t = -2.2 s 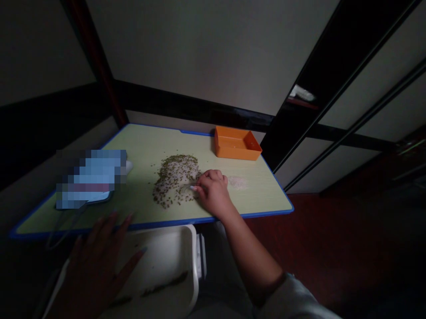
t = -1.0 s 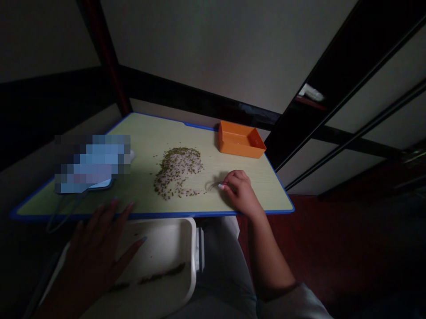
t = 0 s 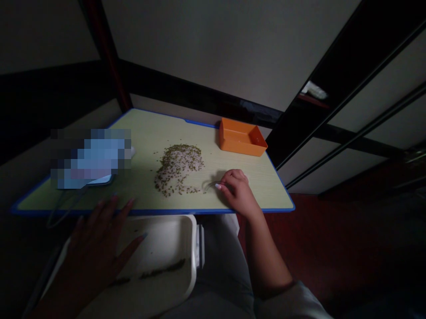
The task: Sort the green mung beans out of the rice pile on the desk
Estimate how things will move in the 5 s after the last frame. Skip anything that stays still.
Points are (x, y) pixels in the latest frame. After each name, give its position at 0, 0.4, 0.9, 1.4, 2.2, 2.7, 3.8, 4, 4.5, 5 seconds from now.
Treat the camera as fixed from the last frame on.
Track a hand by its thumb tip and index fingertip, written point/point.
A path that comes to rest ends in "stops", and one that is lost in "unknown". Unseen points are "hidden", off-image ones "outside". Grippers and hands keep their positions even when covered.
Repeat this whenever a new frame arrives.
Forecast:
white plastic tub: (141, 260) (142, 261) (143, 265) (146, 263) (190, 249) (196, 247) (187, 250) (184, 251) (177, 256) (176, 247)
clear plastic fork: (210, 184) (211, 183) (218, 208) (192, 245) (221, 235) (226, 238) (214, 244) (211, 246) (210, 247) (209, 229)
left hand: (135, 234)/(129, 204) (139, 231)/(130, 201) (140, 230)/(131, 201) (140, 228)/(131, 201) (174, 236)/(168, 208) (182, 237)/(174, 207) (176, 235)/(178, 205) (170, 238)/(175, 207) (170, 238)/(165, 204) (178, 243)/(171, 210)
right hand: (218, 185)/(219, 187) (221, 183)/(222, 188) (226, 207)/(227, 218) (200, 247)/(200, 251) (223, 240)/(225, 248) (235, 235)/(239, 243) (221, 242)/(226, 249) (219, 243)/(225, 251) (218, 244)/(224, 251) (217, 226)/(221, 237)

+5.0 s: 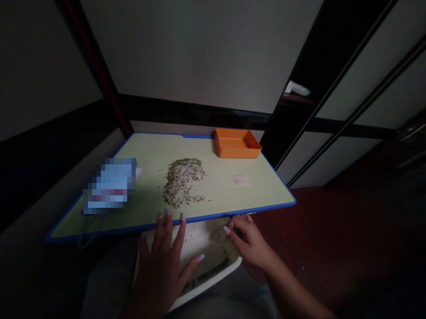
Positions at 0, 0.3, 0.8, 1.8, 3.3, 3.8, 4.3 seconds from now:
clear plastic fork: (219, 231) (224, 227) (228, 197) (211, 190) (204, 196) (193, 203) (216, 232)
left hand: (193, 249)/(182, 219) (212, 301)/(220, 268) (222, 291)/(229, 270) (226, 291)/(232, 268) (227, 290)/(231, 265) unknown
right hand: (226, 228)/(231, 238) (231, 224)/(235, 235) (235, 197)/(237, 205) (215, 191)/(211, 187) (208, 196)/(206, 192) (194, 206)/(194, 201) (221, 224)/(226, 234)

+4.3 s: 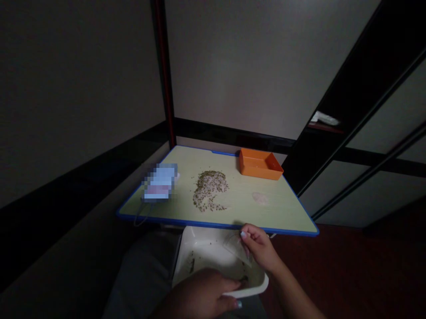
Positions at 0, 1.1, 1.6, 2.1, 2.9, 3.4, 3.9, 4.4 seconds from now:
left hand: (241, 313)/(246, 293) (190, 244)/(188, 233) (191, 232)/(189, 228) (194, 246)/(190, 221) (188, 252)/(192, 225) (191, 249)/(188, 224) (195, 250)/(191, 222) (197, 251)/(198, 224)

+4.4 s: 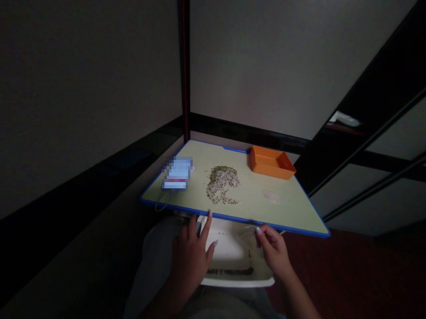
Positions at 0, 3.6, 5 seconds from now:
white plastic tub: (232, 253) (198, 241) (200, 241)
clear plastic fork: (249, 231) (211, 240) (207, 249)
left hand: (209, 239)/(210, 214) (182, 233)/(184, 212) (195, 233)/(195, 210)
right hand: (257, 229)/(258, 243) (217, 242)/(219, 249) (214, 254)/(215, 256)

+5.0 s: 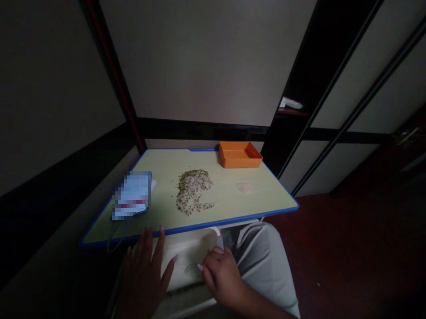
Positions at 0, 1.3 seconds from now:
clear plastic fork: (192, 269) (220, 187)
left hand: (171, 258)/(164, 233) (183, 275)/(186, 243)
right hand: (201, 270)/(202, 272) (227, 185)/(229, 192)

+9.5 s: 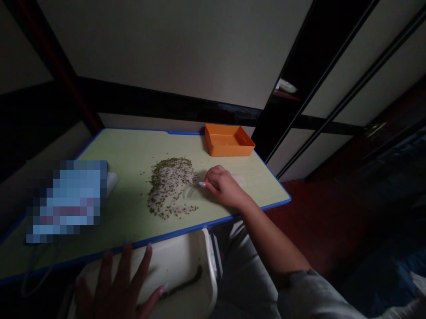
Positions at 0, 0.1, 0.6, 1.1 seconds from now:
clear plastic fork: (192, 189) (198, 190) (203, 197) (201, 199)
right hand: (201, 185)/(204, 190) (207, 186)/(210, 192) (210, 192)/(216, 199) (209, 194)/(216, 201)

